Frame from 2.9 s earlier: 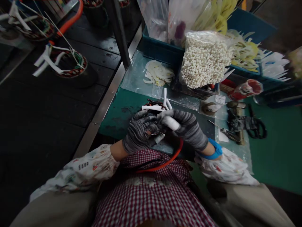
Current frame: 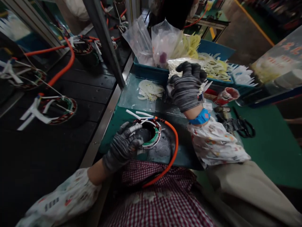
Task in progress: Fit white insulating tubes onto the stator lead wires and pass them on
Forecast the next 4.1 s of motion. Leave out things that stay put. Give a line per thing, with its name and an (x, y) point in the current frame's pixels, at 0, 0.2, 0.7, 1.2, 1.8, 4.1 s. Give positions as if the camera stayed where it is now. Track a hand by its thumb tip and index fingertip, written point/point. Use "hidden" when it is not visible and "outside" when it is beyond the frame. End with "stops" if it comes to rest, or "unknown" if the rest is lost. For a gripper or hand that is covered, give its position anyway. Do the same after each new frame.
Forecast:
white cable tie: (160, 131) (158, 118) (158, 119) (159, 118) (160, 119) hidden
white cable tie: hidden (166, 97) (159, 146) (147, 132) (148, 143) hidden
left hand: (146, 144)/(142, 142) (147, 141)/(142, 140) (150, 142)/(145, 140) (147, 144)/(146, 139) (150, 143)/(146, 138) (138, 124)/(138, 115)

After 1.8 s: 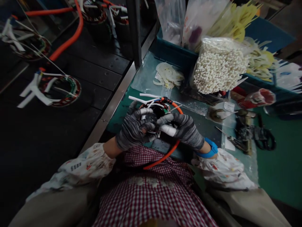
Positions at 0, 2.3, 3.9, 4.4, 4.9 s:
stator with green board and orange cable: (156, 117) (152, 116) (176, 127) (178, 122) (168, 122)
white cable tie: (175, 108) hidden (195, 134) (207, 130) (182, 140)
white cable tie: (158, 131) hidden (184, 154) (188, 147) (160, 147)
small white glue bottle: hidden (225, 107) (195, 142) (205, 138) (221, 105)
left hand: (158, 132)/(154, 126) (148, 109)/(150, 100) (194, 118)/(190, 115) (196, 111)/(188, 107) (169, 127)/(175, 106)
right hand: (158, 127)/(156, 124) (221, 111)/(223, 114) (187, 140)/(189, 140) (200, 137)/(199, 133) (222, 109)/(228, 101)

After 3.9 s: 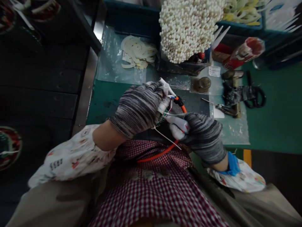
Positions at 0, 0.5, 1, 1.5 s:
stator with green board and orange cable: (155, 112) (158, 106) (150, 109) (154, 106)
white cable tie: (176, 115) (189, 107) (168, 123) (173, 120)
white cable tie: (168, 139) (172, 130) (146, 136) (152, 129)
small white glue bottle: (178, 123) (189, 115) (205, 72) hidden
left hand: (170, 98)/(168, 95) (173, 89)/(165, 86) (152, 114)/(152, 89) (163, 90)/(160, 87)
right hand: (170, 123)/(174, 121) (183, 115)/(183, 111) (206, 78)/(212, 66) (234, 94)/(231, 95)

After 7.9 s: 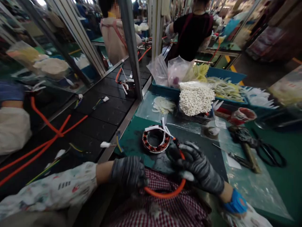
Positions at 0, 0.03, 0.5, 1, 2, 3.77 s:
copper-wound stator with orange cable: (156, 139) (156, 140) (154, 147) (153, 148) (151, 145) (153, 148)
left hand: (142, 180)/(141, 170) (141, 181)/(142, 171) (144, 155)/(151, 151) (145, 146)/(148, 149) (169, 136)/(170, 132) (155, 112)/(155, 106)
right hand: (180, 168)/(175, 160) (179, 170)/(175, 161) (162, 152)/(156, 146) (155, 146)/(155, 147) (175, 153)/(177, 148) unknown

